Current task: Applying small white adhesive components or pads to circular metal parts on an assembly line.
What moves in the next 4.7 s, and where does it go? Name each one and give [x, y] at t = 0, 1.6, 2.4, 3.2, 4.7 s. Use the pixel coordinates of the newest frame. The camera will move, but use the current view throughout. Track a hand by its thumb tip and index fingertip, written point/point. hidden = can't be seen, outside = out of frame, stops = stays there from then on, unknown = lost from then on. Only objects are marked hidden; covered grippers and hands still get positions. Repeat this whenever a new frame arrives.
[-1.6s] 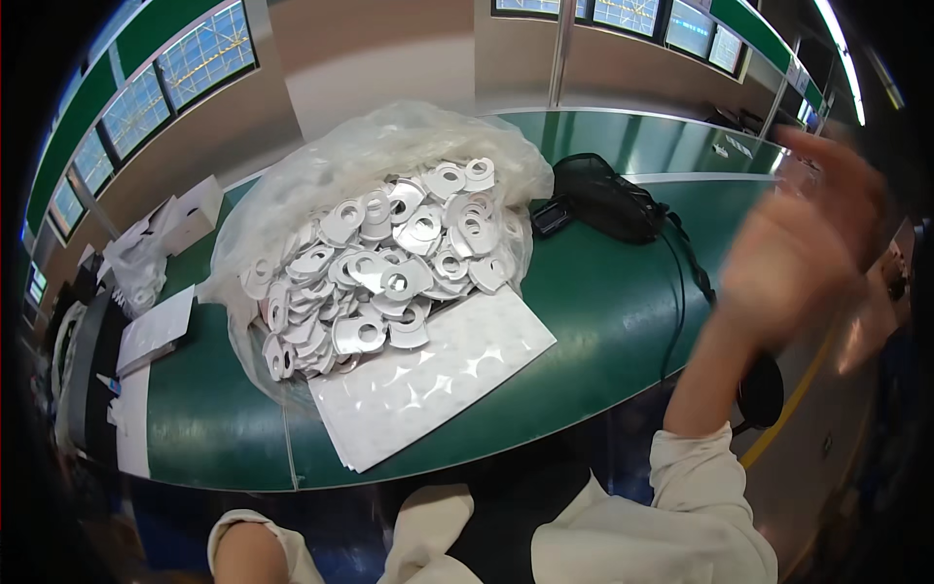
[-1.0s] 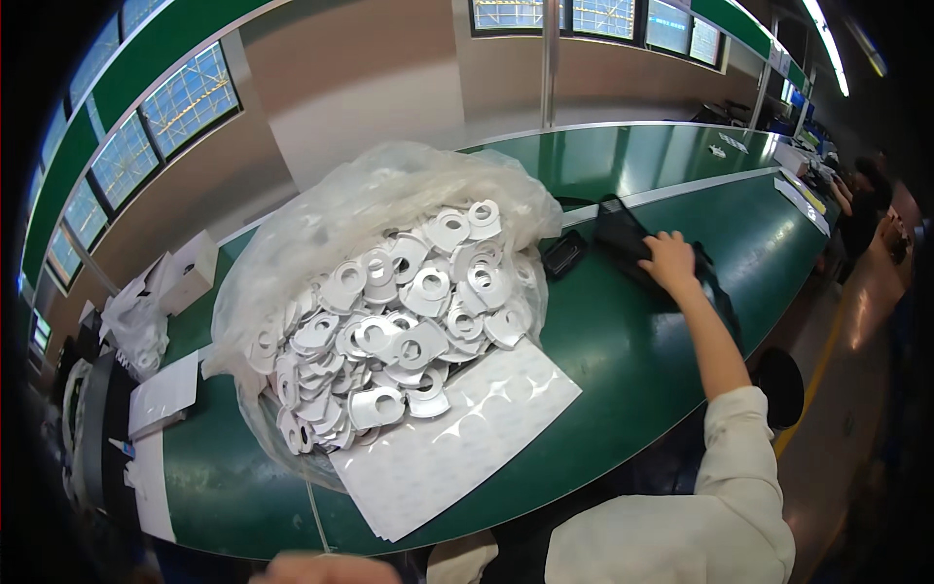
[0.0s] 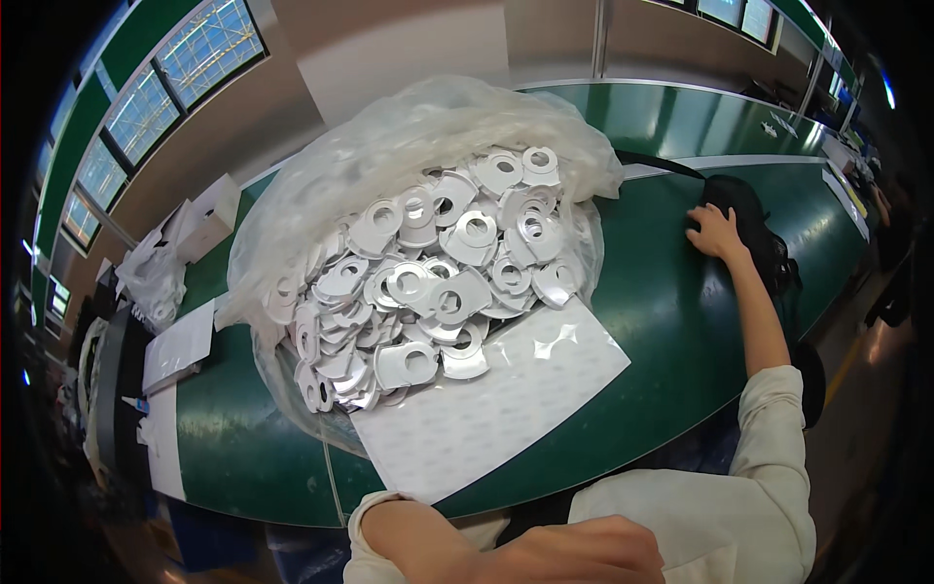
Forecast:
clear plastic bag of metal parts: [420, 260] [418, 249] [485, 244] [434, 268] [442, 268]
white adhesive pad sheets: [489, 401] [489, 401] [489, 401] [489, 401] [483, 424]
left hand: outside [232, 307]/[239, 294] [348, 229]/[343, 223] [415, 526]/[385, 527] [390, 475]/[377, 446]
right hand: [691, 238]/[692, 216] [606, 112]/[631, 84] [684, 194]/[687, 182] [577, 260]/[573, 230] [596, 384]/[604, 331]

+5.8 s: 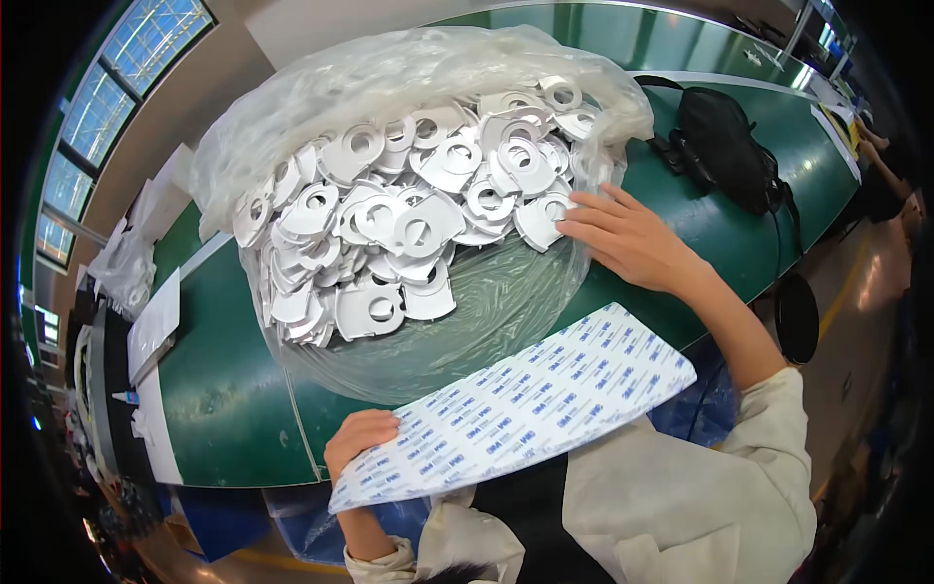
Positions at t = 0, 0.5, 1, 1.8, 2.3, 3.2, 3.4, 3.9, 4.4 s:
clear plastic bag of metal parts: [420, 201] [424, 206] [393, 209] [400, 196] [397, 200] [416, 178] stops
white adhesive pad sheets: [518, 409] [519, 408] [507, 415] [498, 416] [503, 411] [517, 395] [511, 394] [449, 304] [464, 327]
left hand: [395, 453]/[392, 430] [405, 447]/[398, 429] [405, 437]/[410, 425] [406, 452]/[405, 424] [406, 451]/[403, 427] [383, 450]/[392, 428] [380, 447]/[390, 425] [323, 383]/[309, 356] [382, 379]/[359, 339]
right hand: [592, 245]/[571, 233] [616, 250]/[610, 222] [527, 146]/[504, 102] [401, 118]/[372, 100] [349, 290]/[333, 285] [430, 325]/[401, 318] [407, 228]/[386, 220] [603, 241]/[593, 237] [579, 258]/[589, 199]

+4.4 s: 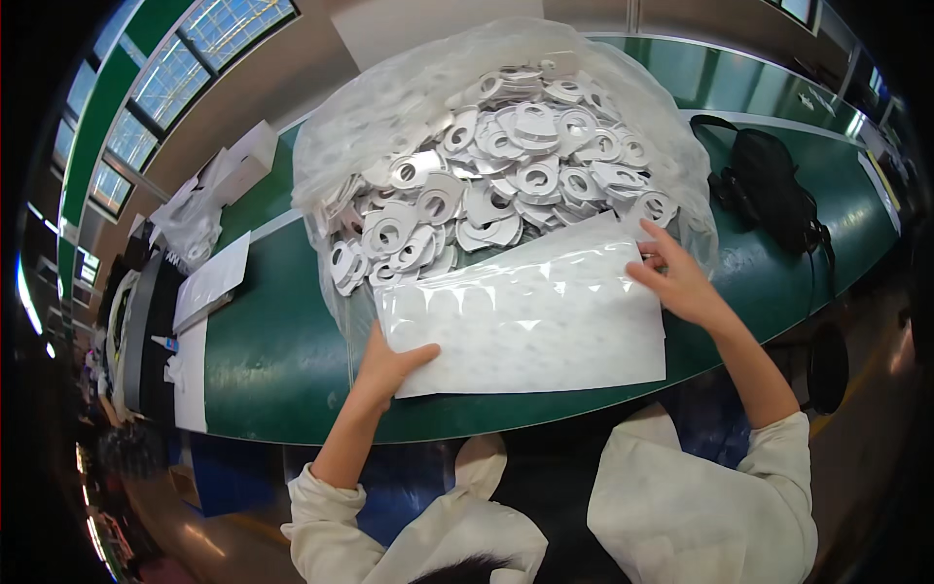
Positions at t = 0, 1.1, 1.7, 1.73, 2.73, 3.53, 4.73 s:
white adhesive pad sheets: [522, 318] [516, 323] [545, 311] [549, 309] [536, 308] stops
left hand: [441, 353]/[424, 317] [285, 246]/[285, 248] [515, 381]/[516, 305] [517, 379]/[521, 305] [471, 383]/[426, 321] [564, 283]/[548, 227] [584, 334]/[572, 277]
right hand: [629, 272]/[642, 223] [626, 281]/[642, 229] [650, 289]/[646, 255] [652, 285]/[648, 253] [612, 162]/[598, 135] [657, 245]/[638, 209] [653, 246]/[644, 206]

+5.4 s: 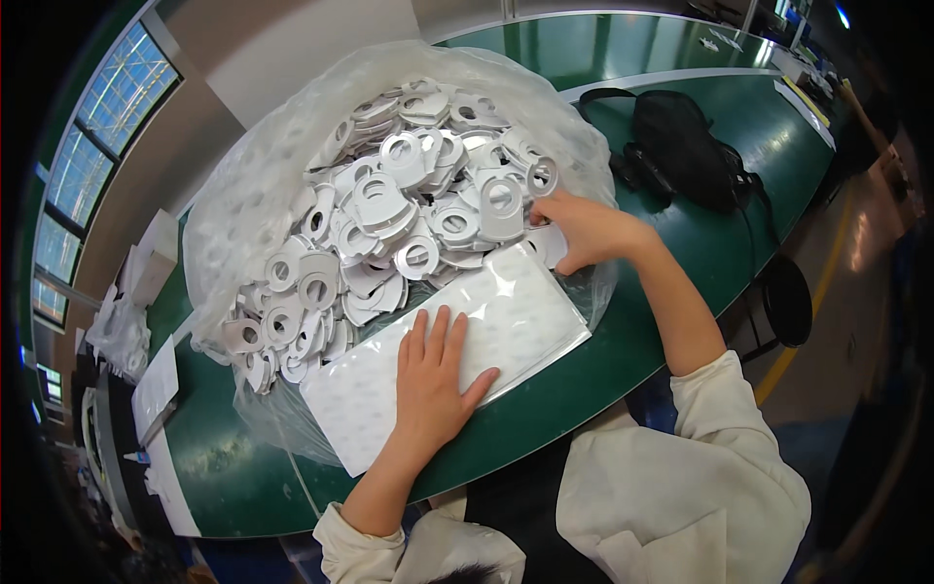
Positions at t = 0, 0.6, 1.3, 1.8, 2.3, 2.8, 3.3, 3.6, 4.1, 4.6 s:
black fabric pouch: [686, 149] [686, 149] [683, 152] [682, 169] stops
small black device: [641, 175] [641, 175] [641, 175] [641, 175] [613, 167] [615, 134] hidden hidden hidden [617, 143]
silver metal plate with round hole: [546, 242] [432, 324] [423, 334] [432, 335] [432, 338] [434, 332] [425, 337] [444, 337] [312, 270] [221, 188]
silver metal plate with round hole: hidden [546, 254] [546, 254] [546, 254] [546, 254] [546, 254] [523, 252] [547, 244] [520, 242] [520, 242]
left hand: [492, 371]/[460, 317] [460, 340]/[424, 292] [416, 321]/[429, 304] [428, 325]/[438, 305] [428, 325]/[438, 306] [404, 317]/[440, 300] [379, 323]/[434, 306] [401, 319]/[456, 311] [253, 244]/[324, 228] [171, 204]/[202, 166]
right hand: [558, 264]/[539, 225] [464, 358]/[441, 324] [658, 124]/[684, 110] [654, 139]/[674, 111] [607, 175]/[605, 136] [610, 140]/[617, 119] [527, 300]/[516, 289] [554, 233]/[543, 220] [535, 306]/[521, 286] [525, 295]/[519, 283]

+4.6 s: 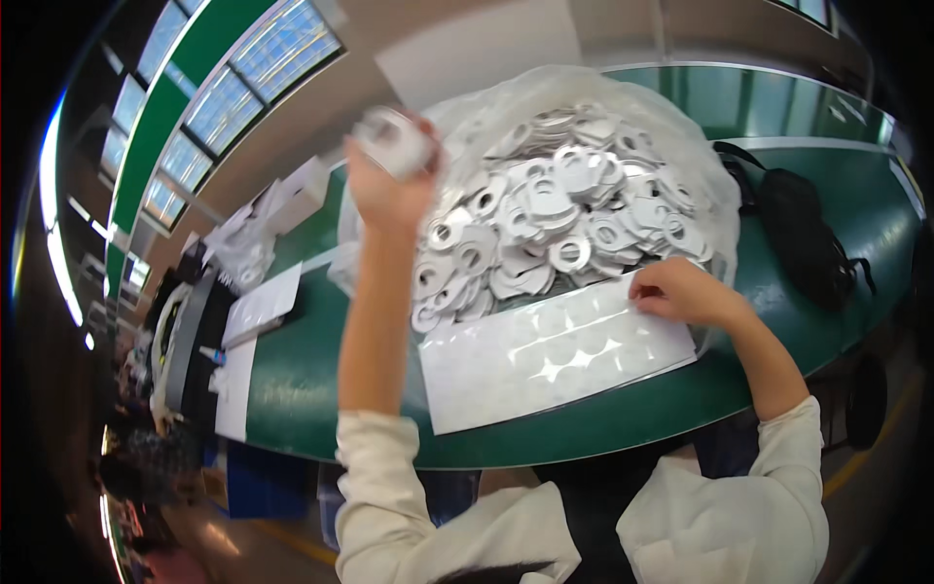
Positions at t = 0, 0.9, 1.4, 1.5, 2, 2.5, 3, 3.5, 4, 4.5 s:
silver metal plate with round hole: [394, 143] [577, 315] stops
left hand: [342, 143]/[381, 119] [544, 283]/[595, 292] [543, 281]/[590, 292] [545, 280]/[593, 291] [543, 284]/[597, 297] stops
right hand: [642, 307]/[639, 295] [658, 323]/[655, 298] [655, 324]/[659, 314] [657, 322]/[661, 313] [618, 319]/[628, 313] [597, 299]/[602, 300] [598, 302]/[601, 303] unknown

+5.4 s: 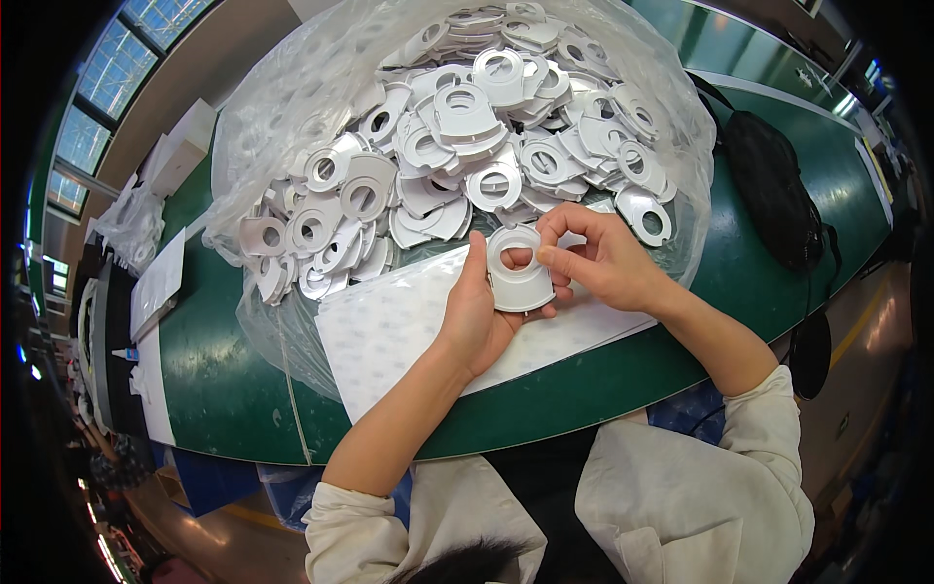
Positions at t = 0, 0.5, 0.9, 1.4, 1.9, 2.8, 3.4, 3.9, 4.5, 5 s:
silver metal plate with round hole: [518, 269] [516, 269] [518, 271] [516, 272] [527, 279] [542, 288] [540, 288] [535, 287] [533, 283] [248, 353]
left hand: [471, 232]/[536, 248] [481, 230]/[540, 241] [518, 267]/[535, 255] [517, 267]/[535, 257] [530, 276]/[548, 253] [496, 225]/[567, 250] [492, 221]/[568, 249] [482, 224]/[562, 254] [480, 228]/[560, 255] [231, 350]/[240, 335]
right hand: [544, 260]/[549, 259] [543, 260]/[548, 260] [540, 260]/[546, 260] [548, 248]/[549, 232] [552, 243]/[541, 237] [545, 255]/[576, 257] [551, 290]/[581, 254] [561, 252]/[567, 250] [542, 289]/[558, 248] [604, 162]/[507, 212]

